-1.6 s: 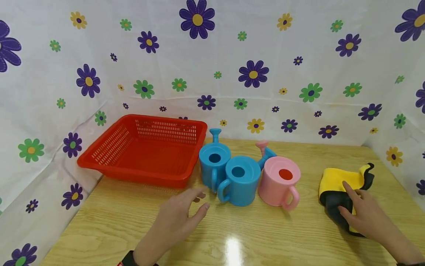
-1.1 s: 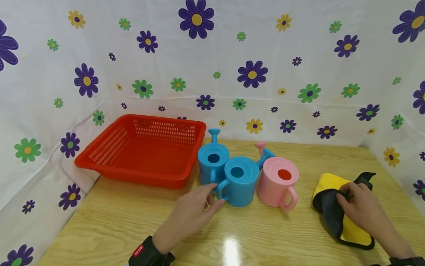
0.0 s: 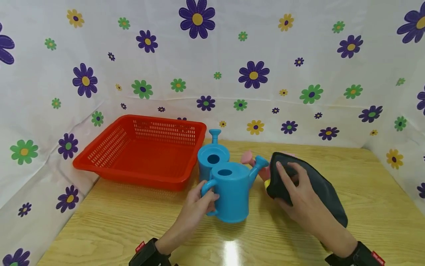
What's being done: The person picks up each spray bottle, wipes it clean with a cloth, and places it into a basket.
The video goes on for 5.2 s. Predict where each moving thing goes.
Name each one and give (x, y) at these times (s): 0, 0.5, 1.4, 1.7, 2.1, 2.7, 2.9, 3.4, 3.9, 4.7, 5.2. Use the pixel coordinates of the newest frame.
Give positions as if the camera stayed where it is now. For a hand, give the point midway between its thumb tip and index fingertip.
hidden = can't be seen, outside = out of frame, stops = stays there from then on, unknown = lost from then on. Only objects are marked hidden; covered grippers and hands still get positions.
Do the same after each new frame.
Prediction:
blue plastic watering can: (232, 193) (236, 199) (239, 200) (240, 207) (242, 206) (242, 207) (242, 206) (239, 198) (240, 198) (239, 202) (238, 207)
yellow and black cloth: (309, 185) (301, 195) (292, 206) (289, 200) (288, 204) (287, 204) (286, 207) (285, 221) (287, 221) (287, 218) (284, 205)
pink plastic watering can: (267, 170) (288, 161) (287, 166) stops
left hand: (207, 190) (210, 193) (211, 185) (215, 187) (216, 187) (216, 189) (215, 188) (208, 183) (207, 183) (205, 186) (206, 189)
right hand: (265, 179) (287, 178) (239, 203) (240, 200) (233, 206) (233, 205) (231, 211) (222, 239) (225, 241) (227, 233) (233, 212)

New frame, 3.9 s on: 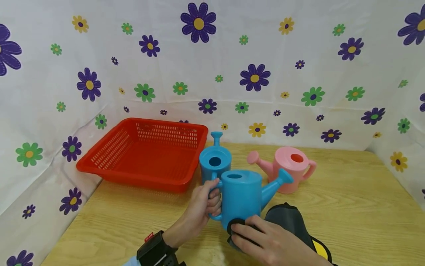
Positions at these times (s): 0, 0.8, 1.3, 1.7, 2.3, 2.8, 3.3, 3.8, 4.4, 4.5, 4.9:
blue plastic watering can: (241, 200) (240, 204) (240, 209) (238, 209) (242, 211) (240, 209) (240, 208) (238, 205) (235, 200) stops
yellow and black cloth: (289, 223) (289, 220) (286, 207) (284, 203) (282, 220) (277, 238) (296, 216) (292, 221) (287, 223) stops
right hand: (226, 243) (229, 236) (235, 215) (237, 210) (258, 182) (243, 195) (238, 207) (233, 232) (233, 247) (232, 249) (231, 245)

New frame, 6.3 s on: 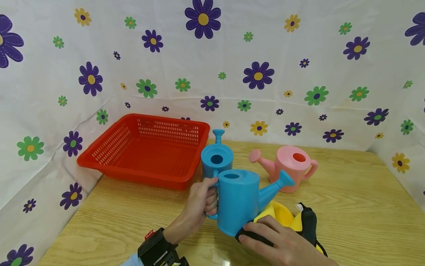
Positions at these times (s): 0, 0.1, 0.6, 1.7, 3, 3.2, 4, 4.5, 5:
blue plastic watering can: (238, 201) (240, 201) (241, 207) (241, 211) (236, 199) (235, 198) (237, 201) (240, 207) (239, 208)
yellow and black cloth: (288, 223) (289, 223) (278, 230) (273, 229) (286, 220) (286, 220) (283, 225) (279, 232) (281, 229)
right hand: (235, 247) (236, 246) (244, 218) (257, 197) (250, 219) (251, 222) (251, 219) (261, 204) (270, 194)

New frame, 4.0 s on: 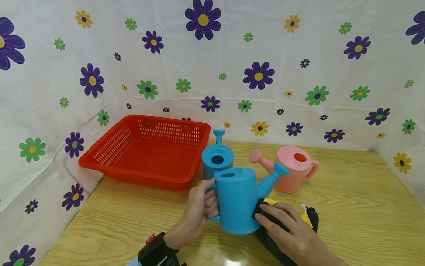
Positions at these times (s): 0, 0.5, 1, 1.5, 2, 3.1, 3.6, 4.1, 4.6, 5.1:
yellow and black cloth: (284, 225) (280, 233) (282, 229) (285, 227) (283, 227) (304, 207) (315, 197) (312, 199) (309, 204) (306, 207)
left hand: (204, 187) (207, 190) (206, 190) (205, 190) (208, 191) (205, 190) (207, 192) stops
right hand: (251, 219) (262, 204) (271, 194) (281, 189) (272, 186) unknown

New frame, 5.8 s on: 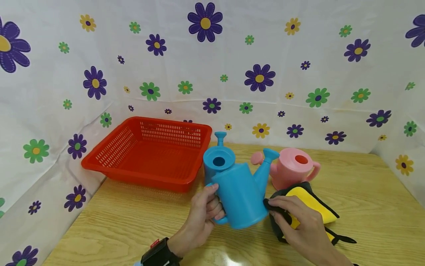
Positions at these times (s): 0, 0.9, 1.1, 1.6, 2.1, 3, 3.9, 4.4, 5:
blue plastic watering can: (241, 197) (243, 188) (243, 189) (242, 190) (243, 190) (243, 189) (244, 190) (243, 187) (242, 186)
yellow and black cloth: (304, 207) (298, 209) (297, 208) (295, 214) (293, 215) (296, 210) (294, 212) (296, 211) (294, 215)
right hand: (260, 204) (263, 203) (260, 207) (247, 224) (240, 231) (256, 211) (264, 202) (253, 209) (243, 222)

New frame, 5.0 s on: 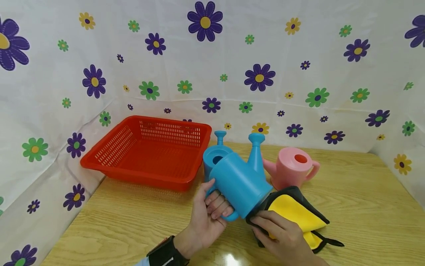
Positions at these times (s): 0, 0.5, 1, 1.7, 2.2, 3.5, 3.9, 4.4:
blue plastic watering can: (242, 185) (241, 186) (241, 186) (245, 206) (243, 213) (246, 208) (250, 211) (258, 222)
yellow and black cloth: (294, 214) (293, 214) (294, 210) (305, 200) (325, 189) (289, 190) (287, 190) (279, 194)
left hand: (204, 187) (204, 188) (203, 188) (215, 207) (211, 208) (215, 202) (215, 206) (219, 213)
right hand: (243, 221) (243, 220) (250, 212) (303, 170) (335, 142) (251, 216) (257, 216) (256, 198)

